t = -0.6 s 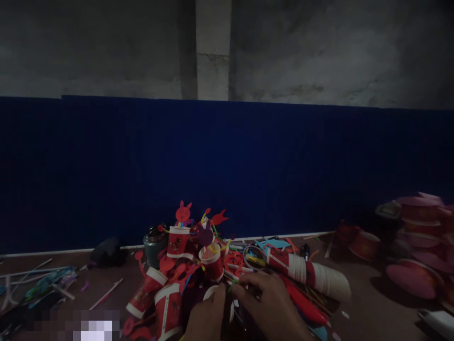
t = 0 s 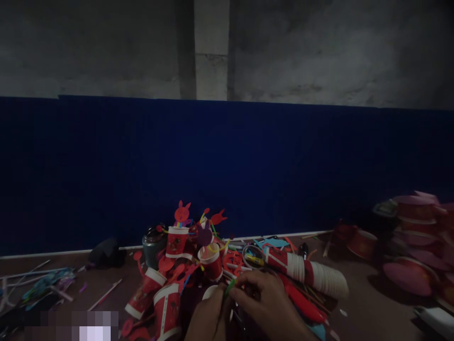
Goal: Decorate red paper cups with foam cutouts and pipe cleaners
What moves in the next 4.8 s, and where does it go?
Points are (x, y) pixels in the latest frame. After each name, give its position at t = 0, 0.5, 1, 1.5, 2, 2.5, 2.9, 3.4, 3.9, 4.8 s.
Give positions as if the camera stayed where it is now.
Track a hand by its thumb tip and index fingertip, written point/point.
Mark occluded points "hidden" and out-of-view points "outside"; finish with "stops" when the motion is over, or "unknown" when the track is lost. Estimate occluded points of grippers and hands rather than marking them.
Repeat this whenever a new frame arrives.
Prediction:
bundle of colored straws: (230, 287) (231, 288) (230, 286) (231, 285) (230, 296) (230, 297) (228, 291) (227, 283) (202, 308) (193, 311)
clear tape roll: (238, 315) (238, 317) (238, 315) (238, 312) (239, 324) (242, 325) (240, 319) (236, 315) (228, 292) (231, 273)
left hand: (230, 295)/(237, 298) (232, 295)/(238, 302) (225, 304)/(228, 289) (216, 307)/(223, 289) (235, 297)/(242, 304) (241, 307)/(241, 288) (220, 313)/(229, 282) (212, 299)/(223, 271) (214, 305)/(217, 276) (212, 303)/(222, 275)
right hand: (235, 290)/(231, 295) (237, 292)/(233, 298) (235, 290)/(232, 295) (234, 287)/(234, 295) (235, 288)/(232, 280) (237, 286)/(244, 301) (234, 277)/(245, 296) (229, 282)/(226, 287) (227, 300)/(229, 310) (236, 279)/(228, 279)

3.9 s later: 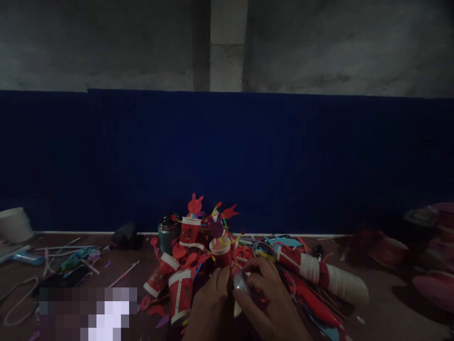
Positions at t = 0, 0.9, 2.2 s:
bundle of colored straws: (213, 296) (204, 296) (204, 297)
clear tape roll: (240, 283) (244, 266) (247, 262)
left hand: (225, 294)/(228, 267) (222, 292)/(233, 267) (221, 288)/(226, 258)
right hand: (239, 290)/(241, 300) (249, 272)/(240, 272) (253, 266)/(244, 254)

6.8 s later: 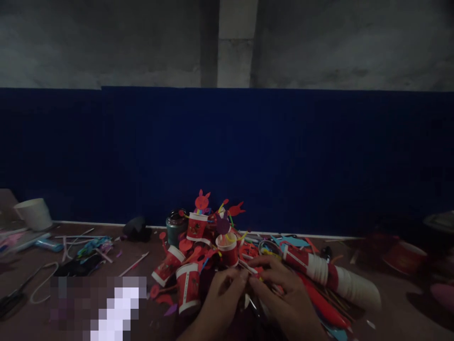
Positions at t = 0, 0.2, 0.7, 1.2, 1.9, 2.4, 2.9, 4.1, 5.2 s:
bundle of colored straws: hidden hidden (237, 271) (209, 279) (232, 263) (235, 262) (234, 262) (227, 280) (237, 266)
clear tape roll: (255, 304) (262, 297) (250, 279) (244, 276) stops
left hand: (244, 268)/(246, 281) (251, 302)/(256, 266) (232, 279)/(239, 255) (232, 276)/(238, 256) (237, 264)/(242, 270) (232, 266)/(229, 262) (235, 267)/(230, 259) (247, 277)/(250, 267) (241, 263)/(242, 267)
right hand: (252, 277)/(250, 292) (254, 271)/(254, 287) (251, 278)/(249, 263) (246, 286)/(247, 297) (246, 285)/(242, 296) (247, 281)/(249, 303) (249, 283)/(252, 301) (247, 288)/(244, 295) (247, 290)/(245, 297)

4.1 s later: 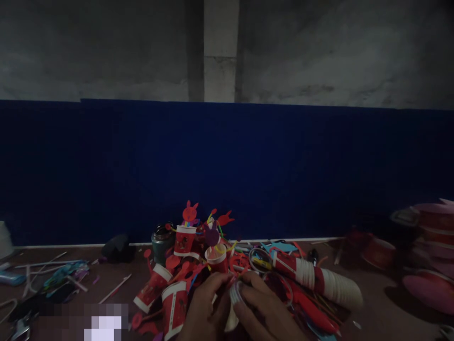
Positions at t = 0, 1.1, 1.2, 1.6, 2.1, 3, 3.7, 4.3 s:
bundle of colored straws: (215, 297) (226, 280) (225, 280) (226, 283) (239, 269) (246, 274) (248, 272) (243, 251)
clear tape roll: (236, 293) (235, 292) (235, 292) (238, 291) (253, 292) (252, 294) (254, 297) (254, 313)
left hand: (235, 291)/(238, 279) (229, 276)/(231, 280) (230, 277)/(231, 281) (231, 280)/(229, 282) (245, 264)/(244, 277) (252, 277)/(256, 281) (256, 283)/(259, 281) (251, 252)/(252, 256)

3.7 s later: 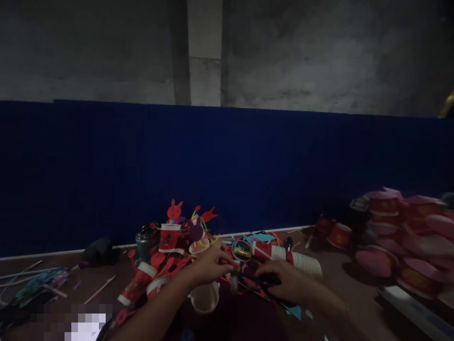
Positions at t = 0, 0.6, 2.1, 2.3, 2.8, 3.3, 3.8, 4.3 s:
bundle of colored straws: (228, 260) (222, 241) (191, 301) (196, 291) (210, 276) (214, 271) (206, 289) (217, 284)
clear tape roll: (234, 282) (234, 296) stops
black scissors: (260, 278) (263, 272) (237, 276) (233, 276) (234, 277) (235, 278) (241, 271) (245, 283)
left hand: (235, 269)/(238, 268) (229, 241)/(230, 245) (217, 258)/(214, 267) (220, 260)/(217, 270) (220, 261)/(216, 272) (222, 265)/(218, 275) (211, 251)/(213, 250) (208, 250)/(208, 243)
right hand: (272, 290)/(253, 281) (269, 285)/(255, 275) (224, 291)/(219, 279) (223, 292)/(219, 282) (224, 292)/(223, 289) (222, 293)/(220, 287) (244, 282)/(239, 271) (250, 289)/(245, 278)

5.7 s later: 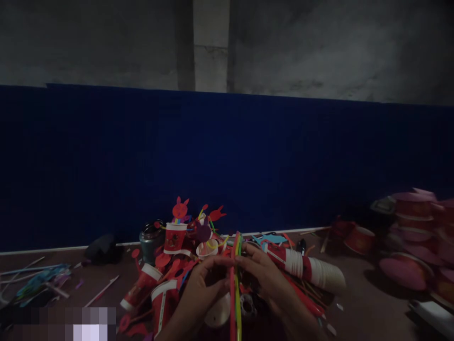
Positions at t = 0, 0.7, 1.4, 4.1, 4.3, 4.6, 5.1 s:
bundle of colored straws: (236, 289) (230, 280) (229, 285) (245, 263) (242, 267) (244, 264) (261, 262)
paper cup with white interior: (218, 307) (218, 307) (218, 307) hidden hidden (226, 279) (226, 285)
left hand: (233, 277)/(231, 263) (220, 259)/(222, 258) (226, 261)/(228, 261) unknown
right hand: (233, 256)/(228, 250) (229, 260)/(220, 247) (236, 289)/(226, 253) (246, 269)/(236, 267) (243, 271)/(232, 267) (248, 267)/(240, 268) (268, 245)/(264, 244)

